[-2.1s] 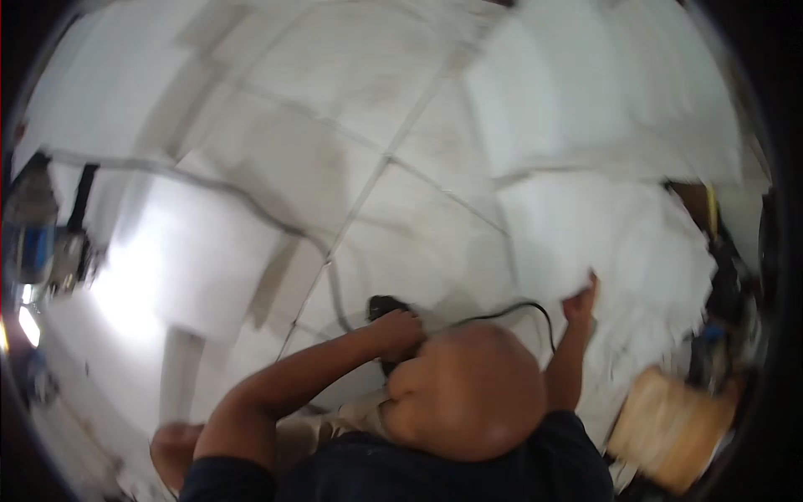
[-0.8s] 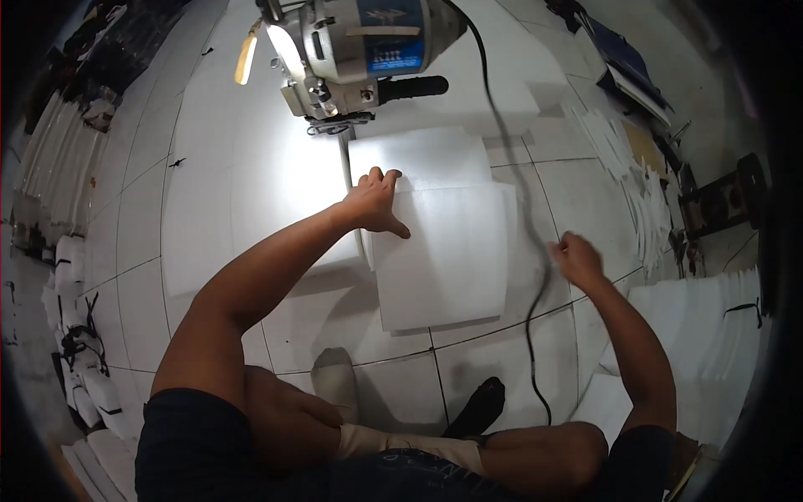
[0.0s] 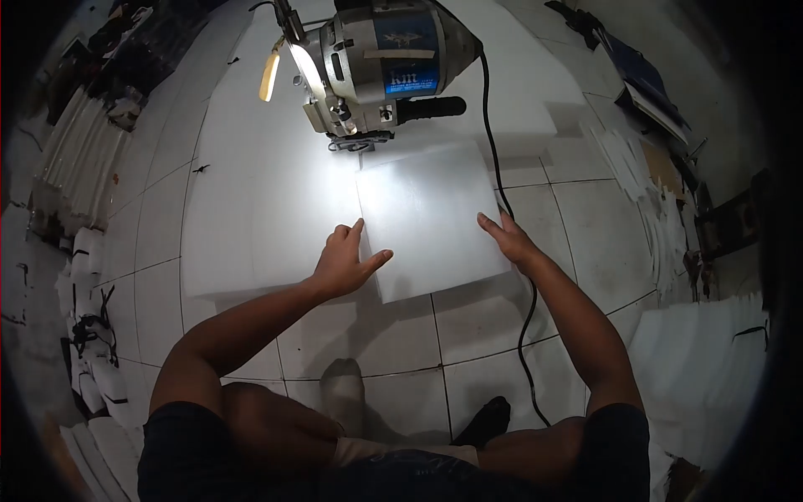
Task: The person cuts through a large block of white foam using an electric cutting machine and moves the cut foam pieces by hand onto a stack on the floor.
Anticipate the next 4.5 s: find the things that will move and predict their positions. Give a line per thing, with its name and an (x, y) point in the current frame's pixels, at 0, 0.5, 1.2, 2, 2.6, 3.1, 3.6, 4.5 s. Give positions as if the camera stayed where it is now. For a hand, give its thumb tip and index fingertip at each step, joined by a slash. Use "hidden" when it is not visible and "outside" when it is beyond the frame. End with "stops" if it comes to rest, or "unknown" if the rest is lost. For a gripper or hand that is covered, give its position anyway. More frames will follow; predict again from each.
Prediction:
stack of white foam squares: (429, 223) (433, 220) (470, 303) (447, 327) (475, 279) (609, 216) (690, 308) hidden
left hand: (388, 257)/(356, 222) (385, 248)/(358, 218) (409, 289)/(401, 274) (367, 402)/(390, 368) (382, 370)/(387, 338) (501, 87)/(502, 97) (674, 269)/(667, 246) outside/(682, 457)
right hand: (476, 217)/(486, 209) (486, 204)/(477, 208) (558, 315)/(519, 294) (512, 386)/(523, 319) (540, 370)/(543, 333) (740, 363)/(729, 281) (701, 436)/(719, 343) unknown

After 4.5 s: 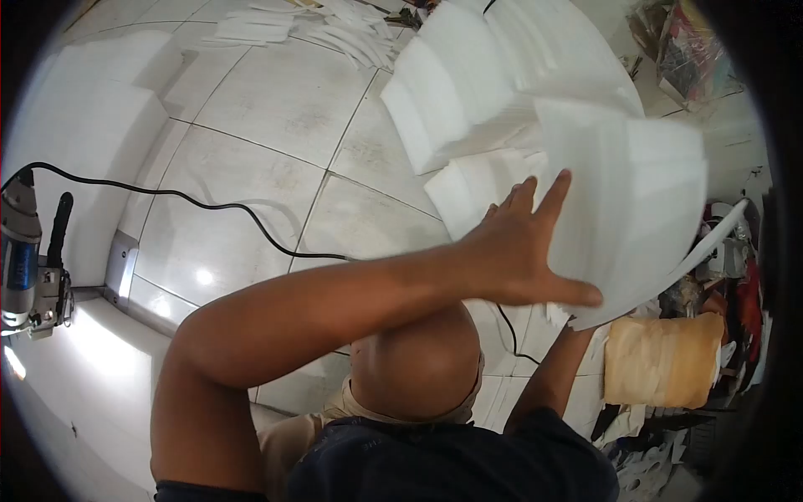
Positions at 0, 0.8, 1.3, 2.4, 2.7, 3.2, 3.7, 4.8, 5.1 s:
electric cutting machine: (28, 270) (28, 270) (28, 270) (28, 270) (31, 224) (24, 241) (28, 241) (22, 263) (22, 261)
stack of white foam squares: (621, 207) (527, 188) (522, 180) hidden hidden hidden hidden hidden hidden
left hand: (585, 292)/(544, 166) (335, 214)/(314, 191) (306, 239)/(294, 213) (98, 467)/(114, 479) (96, 456)/(114, 469) (97, 456)/(115, 470) (95, 457)/(113, 472) (91, 454)/(109, 469) (90, 451)/(108, 466)
right hand: (638, 285)/(628, 253) (580, 226)/(556, 218) (509, 187)/(539, 166) (78, 247)/(61, 226) (76, 212)/(54, 214) (68, 226)/(52, 236) (74, 229)/(55, 233) (60, 245)/(52, 244) (68, 253)/(58, 245)

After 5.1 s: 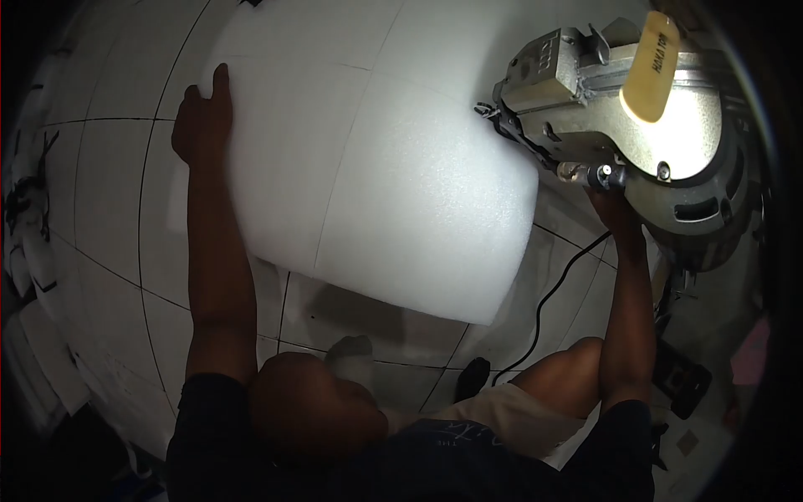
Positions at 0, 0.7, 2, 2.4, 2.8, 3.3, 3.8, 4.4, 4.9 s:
electric cutting machine: (640, 138) (640, 137) (634, 140) (634, 139) (637, 142) (639, 150) (639, 146) (646, 147) (643, 155)
left hand: (224, 70)/(193, 96) (239, 69)/(202, 91) (287, 75)/(241, 91) (298, 76)/(248, 93) (314, 84)/(265, 103) (325, 82)/(278, 101) (337, 78)/(285, 94) (350, 78)/(296, 90) (361, 82)/(308, 94)
right hand: (580, 173)/(596, 163) (585, 173)/(590, 154) (580, 174)/(590, 162) (575, 181)/(589, 167) (577, 181)/(593, 165) (575, 187)/(593, 170) (575, 185)/(597, 163) (575, 186)/(606, 168) (576, 204)/(585, 182)

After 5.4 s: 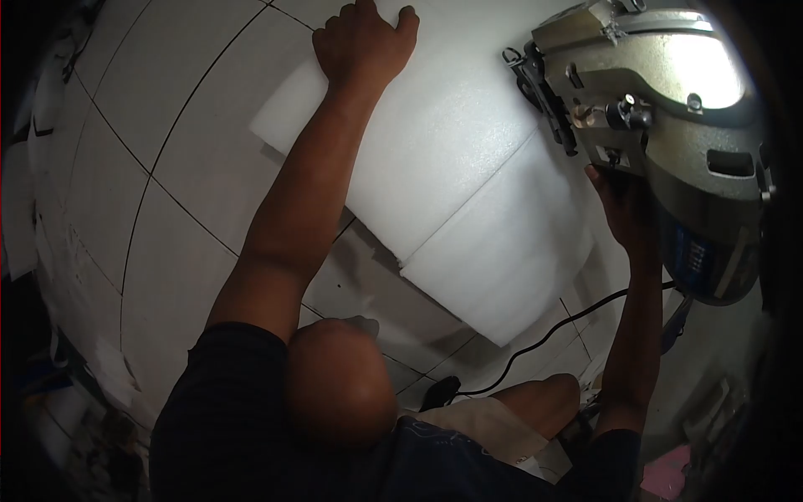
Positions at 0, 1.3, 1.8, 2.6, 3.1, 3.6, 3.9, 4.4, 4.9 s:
electric cutting machine: (662, 125) (663, 106) (669, 108) (680, 104) (679, 106) (679, 106) (674, 103) (677, 111) (677, 116)
left hand: (408, 12)/(365, 16) (385, 66)/(328, 69) (399, 80)/(345, 80) (429, 107)/(370, 94) (449, 129)/(390, 109) (468, 149)/(410, 126) (480, 159)/(426, 140) (495, 182)/(441, 162) (523, 215)/(466, 191)
right hand: (590, 174)/(604, 163) (613, 178)/(614, 179) (594, 178)/(610, 151) (601, 176)/(620, 153) (600, 176)/(626, 163) (599, 175)/(627, 162) (601, 174)/(624, 161) (601, 175)/(630, 154) (612, 186)/(633, 156)

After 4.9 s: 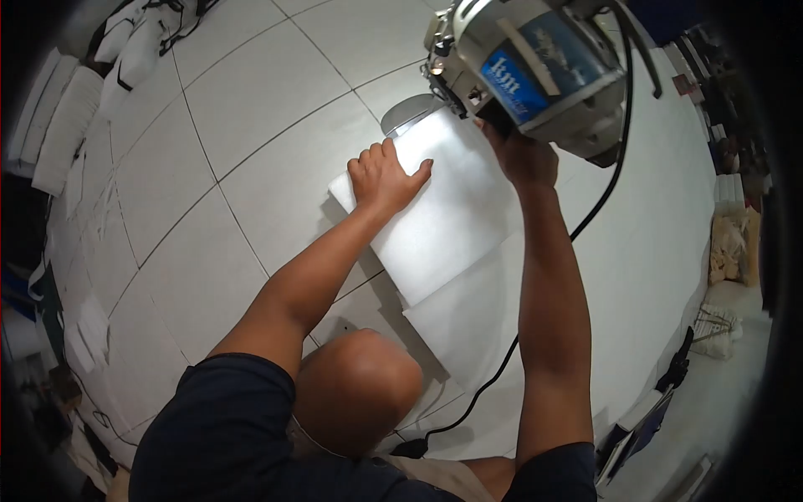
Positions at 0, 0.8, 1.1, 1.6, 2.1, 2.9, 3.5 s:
electric cutting machine: (527, 69) (614, 168) stops
stack of white foam squares: (467, 314) (467, 314) (497, 292) (512, 304) (554, 491) hidden outside
left hand: (426, 166)/(389, 150) (499, 225)/(454, 205) (479, 190)/(435, 177) (477, 188)/(439, 170) (490, 207)/(460, 169) (432, 328)/(408, 296) (411, 330)/(381, 296)
right hand: (479, 125)/(514, 119) (544, 425)/(545, 411) (546, 394)/(528, 373) (540, 412)/(551, 387) outside unknown

